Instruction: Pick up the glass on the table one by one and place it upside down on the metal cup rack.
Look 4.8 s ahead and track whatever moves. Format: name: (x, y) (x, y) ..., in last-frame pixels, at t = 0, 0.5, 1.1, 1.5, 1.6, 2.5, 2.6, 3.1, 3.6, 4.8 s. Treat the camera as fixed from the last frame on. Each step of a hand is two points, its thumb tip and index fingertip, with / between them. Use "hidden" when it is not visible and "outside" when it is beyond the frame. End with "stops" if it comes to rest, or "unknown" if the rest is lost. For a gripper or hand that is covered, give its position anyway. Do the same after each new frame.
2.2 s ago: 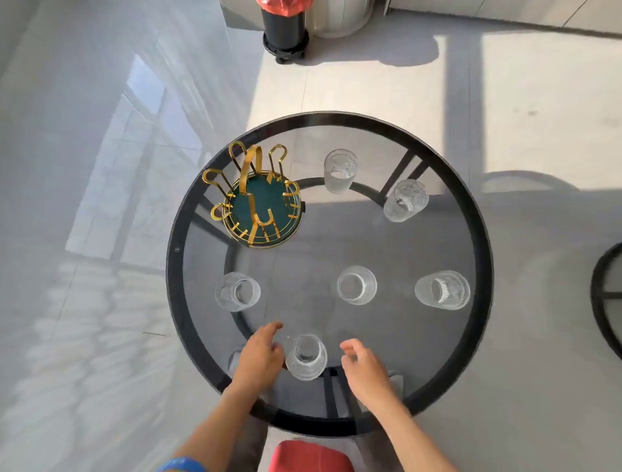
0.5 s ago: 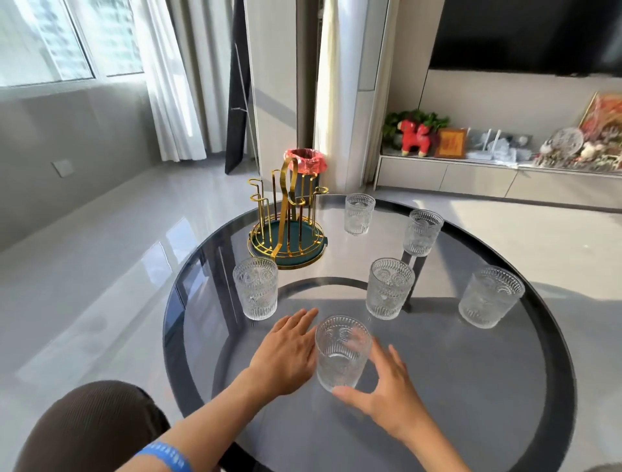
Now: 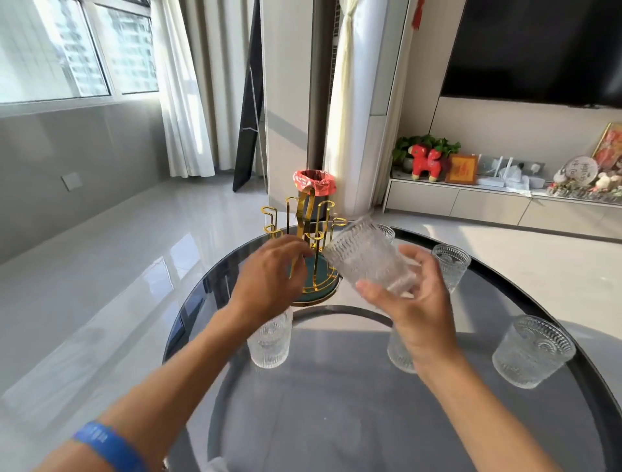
clear ribbed glass: (369, 259) (325, 230) (314, 258) stops
clear ribbed glass: (270, 338) (270, 338) (270, 338) (270, 338) (274, 337) (367, 206) (361, 207) (345, 237) stops
clear ribbed glass: (402, 350) (402, 350) (402, 350) (402, 350) (402, 350) (402, 350) (402, 350) (402, 350) (402, 350) (264, 217)
left hand: (302, 259)/(312, 254) (281, 218)/(307, 191) (290, 226)/(306, 195) (296, 340)/(292, 291) (292, 348)/(292, 295) (300, 201)/(311, 193) (301, 198)/(311, 190) (302, 199)/(312, 192) (332, 215)/(332, 197) (280, 217)/(243, 187)
right hand: (360, 288)/(394, 249) (309, 224)/(327, 201) (304, 257)/(308, 230) (327, 318)/(323, 308) (315, 335)/(318, 330) (359, 197)/(377, 184) (352, 200)/(370, 183) (333, 242)/(338, 215) (369, 279)/(372, 258) (325, 254)/(333, 236)

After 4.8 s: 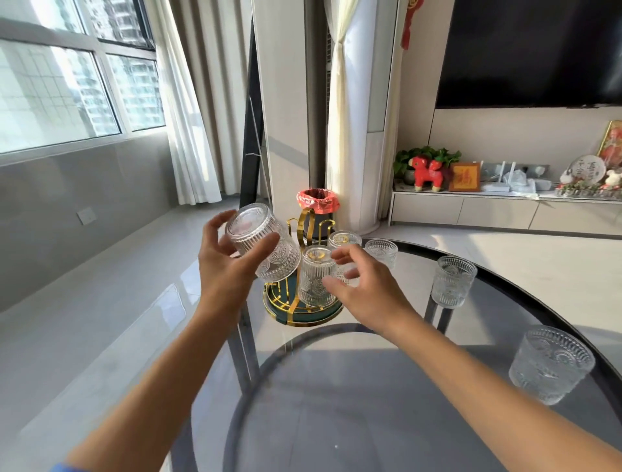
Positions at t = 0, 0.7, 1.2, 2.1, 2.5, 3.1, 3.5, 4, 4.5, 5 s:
clear ribbed glass: (262, 242) (273, 267) (274, 272) stops
clear ribbed glass: (550, 365) (550, 365) (550, 365) (550, 365) (542, 360) (356, 319) (270, 211) (267, 231) (272, 236) (263, 237)
left hand: (276, 242)/(240, 215) (287, 269)/(271, 245) (288, 271)/(273, 247) (427, 400)/(412, 359) (425, 398)/(409, 357) (321, 318)/(341, 311) (251, 203)/(243, 204) (281, 222)/(261, 216) (287, 238)/(270, 237) (377, 333)/(379, 301)
right hand: (323, 275)/(330, 257) (314, 237)/(297, 218) (306, 243)/(297, 218) (523, 413)/(593, 400) (502, 375)/(556, 372) (343, 338)/(350, 304) (315, 235)/(320, 214) (303, 219)/(303, 211) (302, 224)/(305, 208) (410, 319)/(413, 307)

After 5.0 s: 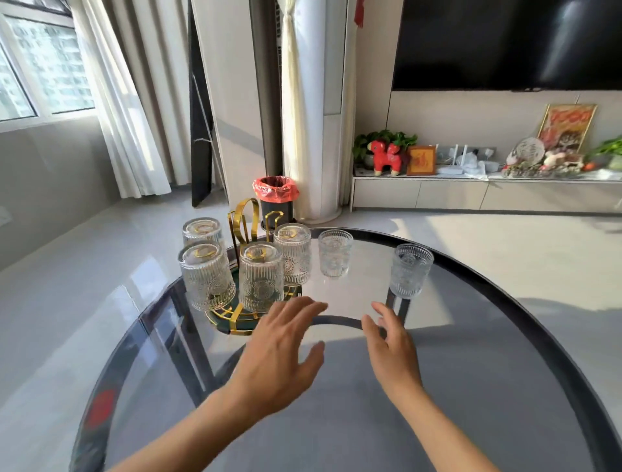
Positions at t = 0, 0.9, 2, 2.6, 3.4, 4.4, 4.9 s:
clear ribbed glass: (410, 271) (408, 267) (302, 183) (271, 215) stops
clear ribbed glass: (335, 253) (335, 253) (335, 253) (335, 253) (335, 253) (335, 253) (342, 283)
left hand: (325, 342)/(327, 303) (358, 336)/(343, 303) (235, 211)/(239, 200) (216, 215)/(240, 206) (239, 230)/(247, 206) (333, 333)/(332, 306) (335, 332)/(333, 313)
right hand: (365, 317)/(368, 303) (388, 285)/(419, 273) (289, 166)/(308, 156) (262, 213)/(270, 197) (300, 197)/(295, 208) (323, 267)/(354, 243) (330, 290)/(348, 262)

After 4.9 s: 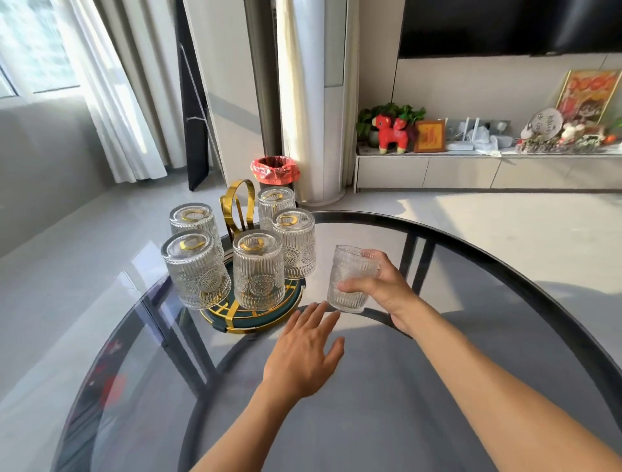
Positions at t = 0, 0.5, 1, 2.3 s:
clear ribbed glass: (352, 278) (270, 248) (136, 170) (229, 218)
left hand: (344, 335)/(342, 312) (247, 277)/(263, 271) (102, 160)/(91, 152) (235, 207)/(226, 187)
right hand: (339, 288)/(358, 254) (257, 281)/(282, 219) (215, 195)/(220, 180) (227, 225)/(218, 191)

